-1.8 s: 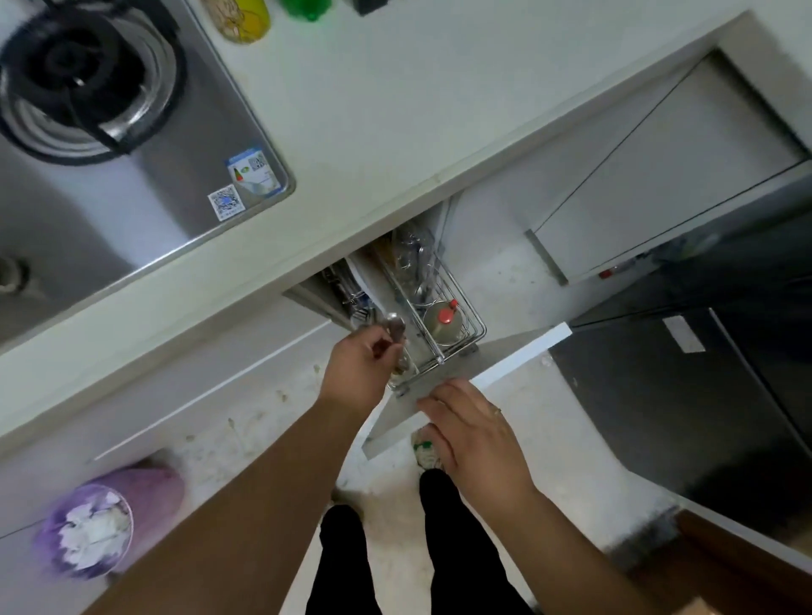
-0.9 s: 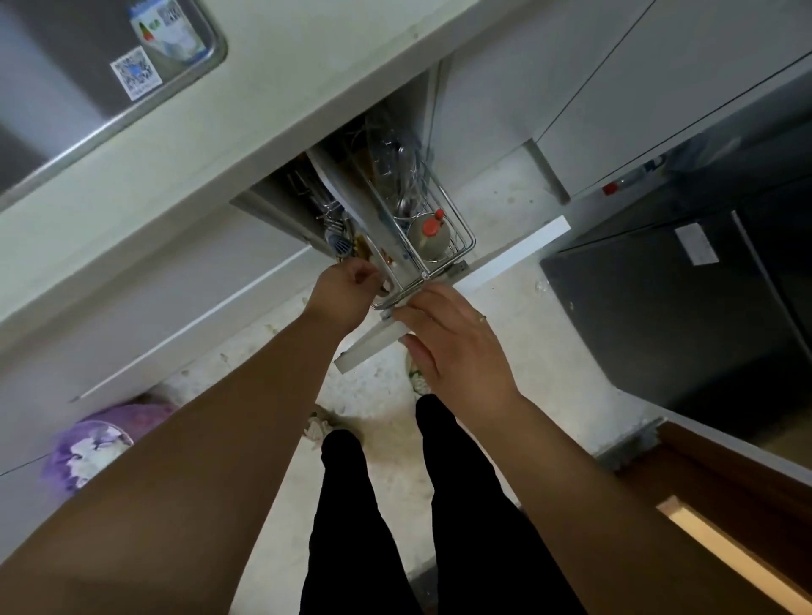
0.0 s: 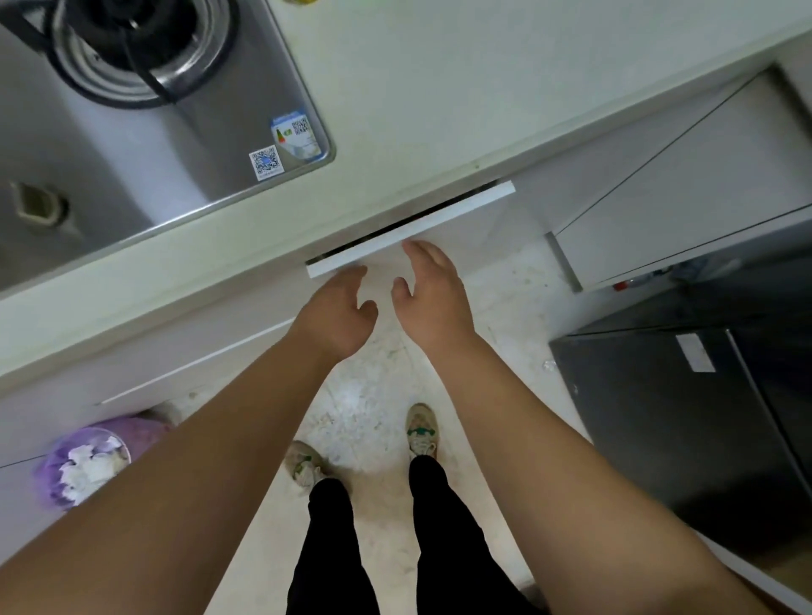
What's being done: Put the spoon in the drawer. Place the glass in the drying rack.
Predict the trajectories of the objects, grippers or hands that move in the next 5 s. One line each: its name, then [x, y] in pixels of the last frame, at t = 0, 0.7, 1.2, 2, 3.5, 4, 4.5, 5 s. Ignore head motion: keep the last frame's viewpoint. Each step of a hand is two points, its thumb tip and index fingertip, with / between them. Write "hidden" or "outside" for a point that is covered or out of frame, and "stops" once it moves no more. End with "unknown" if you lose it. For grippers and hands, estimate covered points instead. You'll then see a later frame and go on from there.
white pull-out drawer with wire rack: [412, 232] [391, 228] hidden hidden hidden hidden hidden hidden
left hand: [371, 297]/[361, 262] [367, 296]/[345, 241] [109, 297]/[71, 212] unknown
right hand: [402, 278]/[410, 242] [402, 283]/[389, 219] [159, 311]/[90, 231] unknown

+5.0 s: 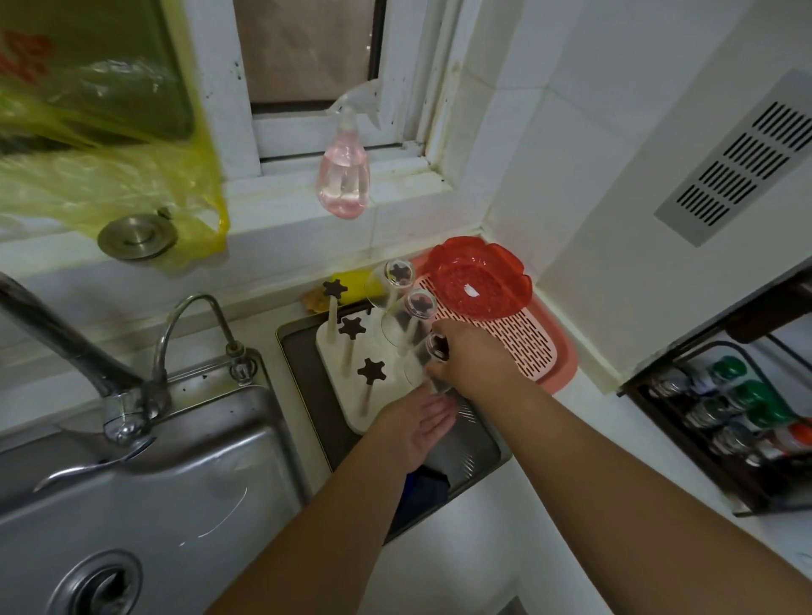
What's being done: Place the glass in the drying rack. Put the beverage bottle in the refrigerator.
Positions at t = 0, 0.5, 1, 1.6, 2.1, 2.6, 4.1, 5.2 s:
clear drinking glass: [428, 360] [442, 352] [442, 352] [442, 352] [442, 352] [442, 352] [442, 352] hidden
clear drinking glass: outside outside outside outside [725, 506] [413, 403] [401, 399] hidden
left hand: [435, 388]/[445, 396] [597, 453]/[610, 461] outside outside [708, 514]/[717, 511] [394, 438]/[407, 422] [669, 492]/[688, 492] unknown
right hand: [428, 369]/[433, 339] [734, 529]/[724, 513] outside outside [785, 543]/[762, 509] [417, 410]/[430, 354] [685, 517]/[678, 468] unknown

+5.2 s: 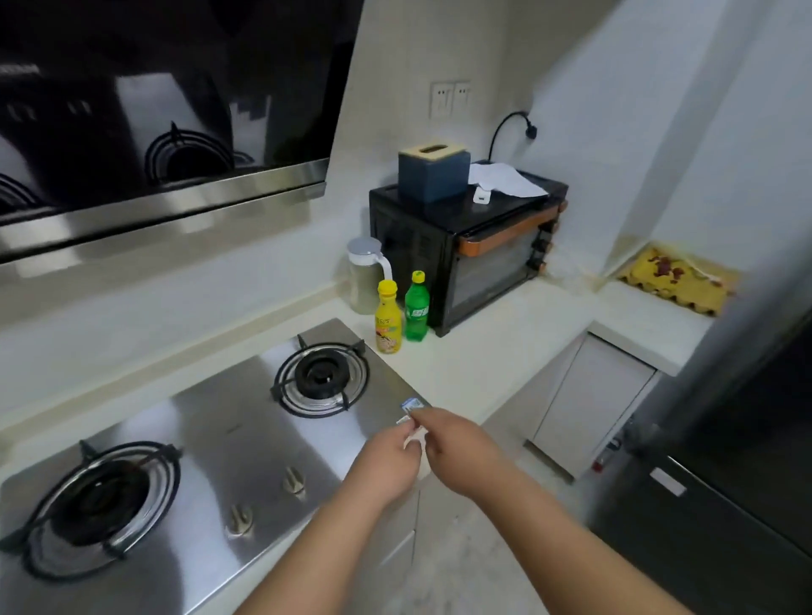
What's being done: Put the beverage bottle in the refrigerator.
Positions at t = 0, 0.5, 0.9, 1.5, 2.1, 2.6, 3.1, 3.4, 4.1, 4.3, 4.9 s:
yellow beverage bottle: [388, 320] [390, 281] [392, 329] [484, 348] [499, 359] [480, 334] stops
green soda bottle: [416, 308] [413, 278] [419, 292] [513, 314] [549, 309] [566, 316] stops
left hand: [413, 440]/[424, 416] [409, 303]/[401, 277] [397, 301]/[394, 281] [503, 310]/[508, 296] [532, 306]/[534, 290] [656, 264]/[652, 233] outside outside outside outside outside
right hand: [437, 442]/[416, 427] [416, 299]/[414, 274] [422, 296]/[420, 282] [518, 304]/[516, 300] [549, 297]/[548, 289] [647, 289]/[660, 272] outside [810, 327]/outside outside outside unknown

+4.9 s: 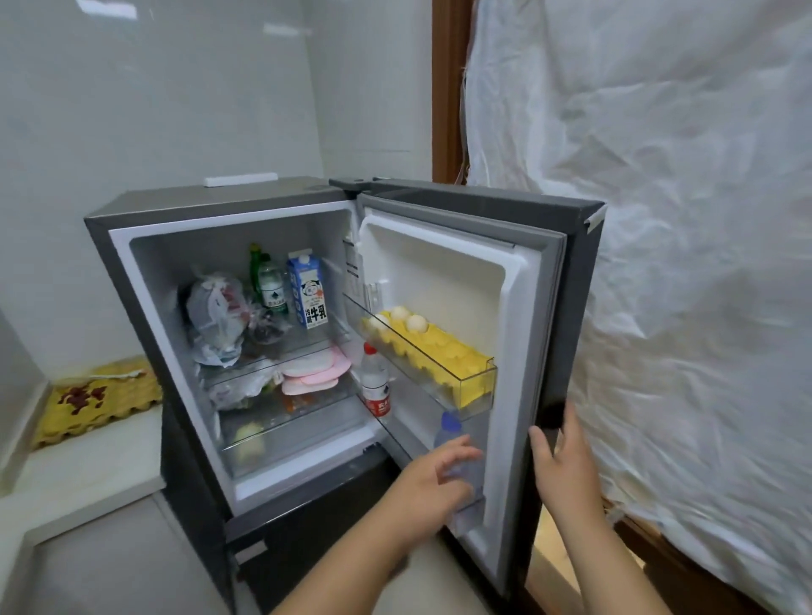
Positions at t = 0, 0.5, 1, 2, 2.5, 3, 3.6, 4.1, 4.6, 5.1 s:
yellow beverage bottle: outside outside outside outside outside [264, 393] [304, 314] [299, 309] stops
green soda bottle: outside outside outside outside outside [270, 358] [318, 296] stops
dark gray upper refrigerator door: [463, 374] [459, 362] [509, 347] stops
left hand: [467, 491]/[489, 450] [492, 461]/[490, 410] [354, 504]/[356, 458] outside outside [246, 360]/[243, 358] [302, 289]/[301, 288] [302, 287]/[300, 288] [283, 313]/[277, 299] [240, 383]/[250, 366]
right hand: [533, 428]/[569, 397] [553, 415]/[583, 391] [388, 563]/[386, 559] outside outside [254, 334]/[264, 328] [312, 274]/[317, 277] [312, 275]/[314, 281] [310, 296]/[328, 279] [279, 369]/[294, 347]

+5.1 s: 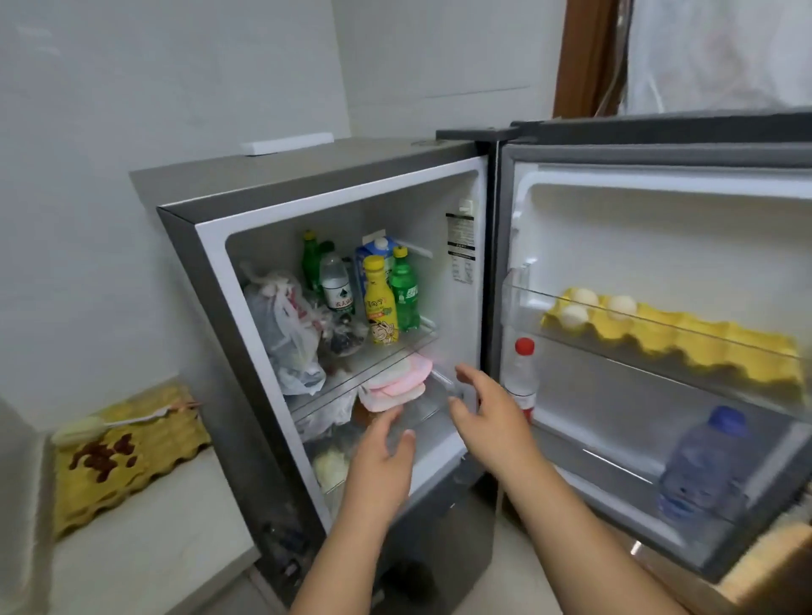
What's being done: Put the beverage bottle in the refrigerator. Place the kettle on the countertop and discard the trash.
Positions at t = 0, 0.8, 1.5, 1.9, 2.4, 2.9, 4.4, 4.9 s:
dark gray upper refrigerator door: [653, 342] [653, 342] [658, 344] [558, 398] [431, 359] [394, 322] hidden hidden
left hand: [410, 426]/[407, 400] outside outside outside/[601, 555] [390, 513]/[302, 479] [307, 476]/[270, 421] outside unknown
right hand: [452, 398]/[455, 364] outside outside [640, 585]/[683, 534] [357, 540]/[358, 484] [299, 477]/[281, 435] outside unknown

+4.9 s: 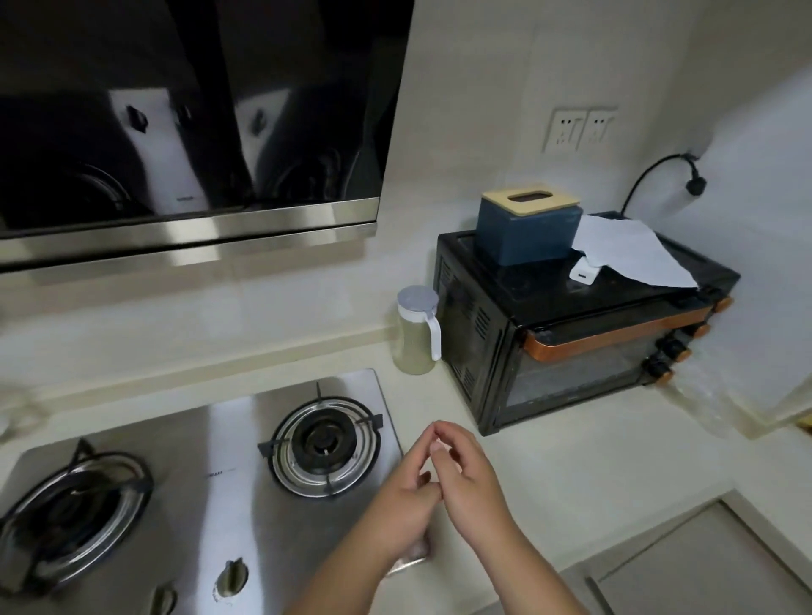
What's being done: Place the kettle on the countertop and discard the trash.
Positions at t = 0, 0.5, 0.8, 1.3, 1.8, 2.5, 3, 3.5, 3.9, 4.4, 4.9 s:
clear pitcher with gray lid: [417, 330] [419, 320] [419, 322] [373, 374] outside outside outside outside outside outside outside
left hand: [444, 488]/[446, 427] [395, 413]/[410, 400] [378, 410]/[396, 398] [383, 413]/[349, 359] outside outside outside outside outside outside outside
right hand: [436, 446]/[429, 426] [417, 327]/[423, 328] [421, 325]/[420, 333] [396, 371]/[400, 382] outside outside outside outside outside outside outside

